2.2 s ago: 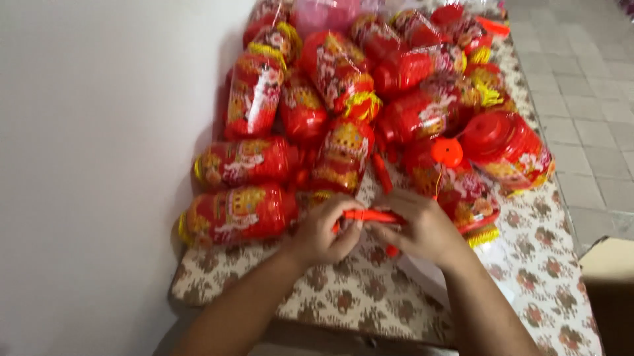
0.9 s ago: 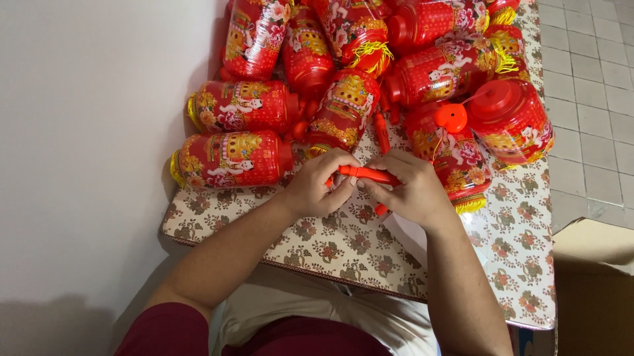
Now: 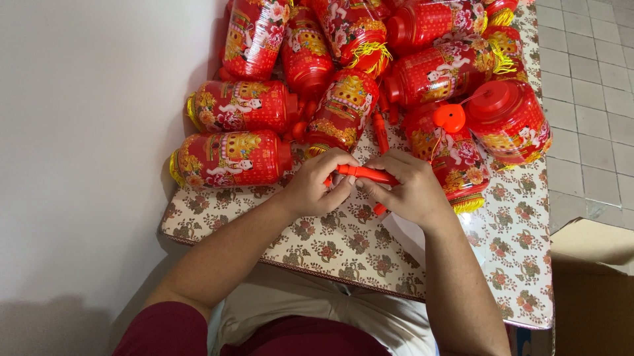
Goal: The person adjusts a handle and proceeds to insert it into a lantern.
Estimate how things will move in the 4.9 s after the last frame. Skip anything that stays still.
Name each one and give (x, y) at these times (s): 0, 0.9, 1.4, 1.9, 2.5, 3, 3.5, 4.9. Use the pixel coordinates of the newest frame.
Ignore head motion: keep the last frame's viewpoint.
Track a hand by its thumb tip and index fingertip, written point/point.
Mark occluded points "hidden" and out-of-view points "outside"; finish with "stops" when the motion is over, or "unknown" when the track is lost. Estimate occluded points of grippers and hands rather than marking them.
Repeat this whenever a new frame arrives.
red plastic handle tube: (377, 176) (378, 167) (382, 174) (377, 172) (376, 175) (379, 180) (371, 185) (400, 189)
red plastic handle tip with battery socket: (343, 170) (348, 155) (348, 167) (342, 164) (346, 169) (344, 174) (338, 177) (339, 160)
left hand: (353, 175)/(359, 165) (355, 161)/(364, 157) (351, 172)/(358, 158) (344, 168)/(352, 156) (347, 175)/(355, 160) (348, 180)/(352, 172) (346, 176)/(351, 175) (341, 165)/(345, 152)
right hand: (356, 180)/(363, 168) (364, 172)/(370, 156) (361, 177)/(373, 163) (359, 177)/(373, 160) (368, 183)/(370, 171) (373, 182)/(372, 154) (357, 185)/(358, 177) (379, 166)/(376, 163)

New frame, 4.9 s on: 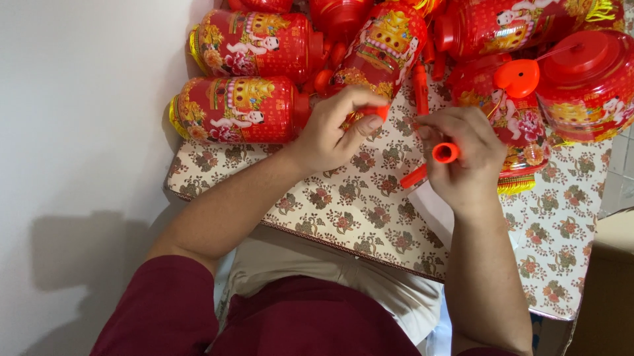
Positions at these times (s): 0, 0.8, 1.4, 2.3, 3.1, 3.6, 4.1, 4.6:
red plastic handle tube: (445, 153) (420, 164) (426, 177) (424, 178) (424, 188) (427, 186) (426, 183) (426, 179)
red plastic handle tip with battery socket: (374, 113) (382, 137) (396, 149) stops
left hand: (376, 119)/(384, 104) (385, 144)/(400, 116) (391, 139)/(404, 134) (383, 136)/(397, 137) (387, 132)/(394, 138) (392, 133)/(401, 136) (388, 132)/(399, 134) (387, 139)/(395, 141)
right hand: (424, 124)/(419, 120) (384, 153)/(398, 125) (388, 152)/(405, 138) (387, 155)/(401, 141) (388, 150)/(401, 141) stops

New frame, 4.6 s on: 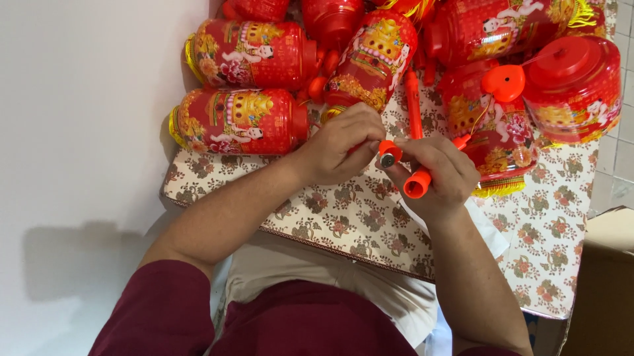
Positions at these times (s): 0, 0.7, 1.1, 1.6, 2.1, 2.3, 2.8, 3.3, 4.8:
red plastic handle tube: (419, 182) (413, 173) (413, 156) (408, 150) (406, 151) (404, 149) (402, 149) (408, 144) (410, 142)
red plastic handle tip with battery socket: (388, 152) (385, 146) (386, 134) (386, 128) (385, 130) (385, 130) (383, 132) (393, 130) (391, 126)
left hand: (380, 143)/(388, 145) (383, 147)/(393, 140) (387, 131)/(391, 123) (383, 122)/(392, 107) (384, 125)/(392, 112) (387, 128)/(391, 114) (389, 132)/(391, 121) (396, 140)/(404, 116) (389, 128)/(406, 107)
right hand: (378, 154)/(395, 140) (379, 152)/(391, 136) (378, 136)/(395, 123) (378, 134)/(399, 121) (379, 134)/(397, 122) (379, 135)/(396, 121) (375, 135)/(393, 120) (387, 132)/(407, 120) (386, 132)/(404, 120)

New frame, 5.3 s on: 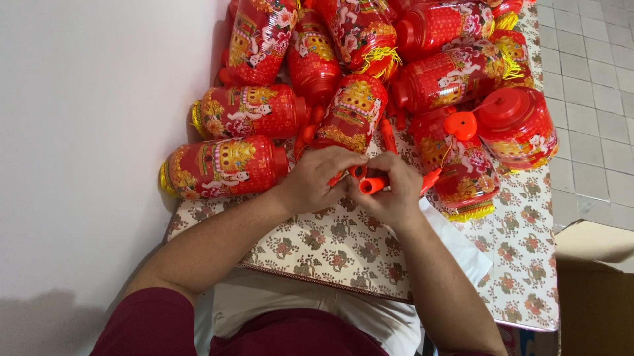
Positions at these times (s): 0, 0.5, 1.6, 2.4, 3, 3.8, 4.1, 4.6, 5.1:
red plastic handle tube: (372, 185) (381, 185) (371, 178) (352, 156) (349, 162) (368, 149) (371, 154) (363, 154) (367, 160)
red plastic handle tip with battery socket: (356, 171) (359, 175) (343, 174) (324, 163) (323, 167) (327, 142) (329, 143) (327, 146) (332, 152)
left hand: (358, 176)/(366, 158) (358, 180)/(369, 165) (359, 180)/(368, 158) (347, 164)/(350, 135) (342, 165)/(347, 143) (327, 147)/(334, 128) (330, 148)/(337, 131) (326, 152)/(333, 135) (328, 155)/(334, 141)
right hand: (353, 172)/(366, 164) (355, 173)/(369, 166) (354, 174)/(366, 162) (333, 155)/(351, 143) (332, 165)/(350, 153) (354, 156)/(364, 142) (354, 161)/(372, 149) (364, 150)/(368, 152) (353, 171)/(370, 151)

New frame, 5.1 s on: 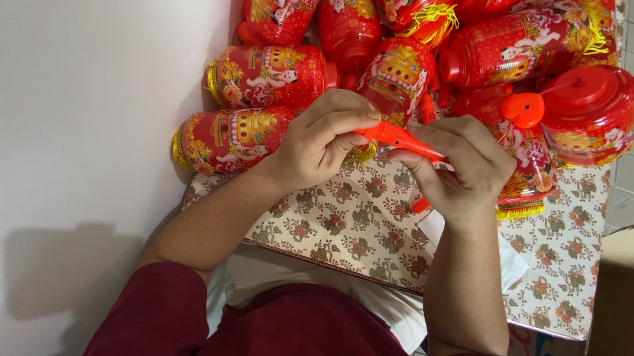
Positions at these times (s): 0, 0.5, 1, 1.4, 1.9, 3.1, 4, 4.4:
red plastic handle tube: (410, 143) (415, 145) (420, 141) (403, 153) (397, 149) (397, 155) (392, 157) (398, 162)
red plastic handle tip with battery socket: (369, 131) (375, 132) (349, 105) (353, 108) (355, 129) (347, 156) stops
left hand: (365, 134)/(375, 118) (367, 134)/(380, 122) (350, 115)/(351, 92) (354, 118)/(355, 94) (350, 134)/(370, 113) (376, 168)/(369, 149) (376, 167)/(364, 151) (381, 170)/(367, 153)
right hand: (392, 155)/(415, 133) (400, 155)/(410, 134) (413, 142)/(417, 131) (388, 163)/(400, 139) (386, 161)/(395, 137) (405, 162)/(369, 151) (403, 164)/(365, 156) (409, 165)/(367, 161)

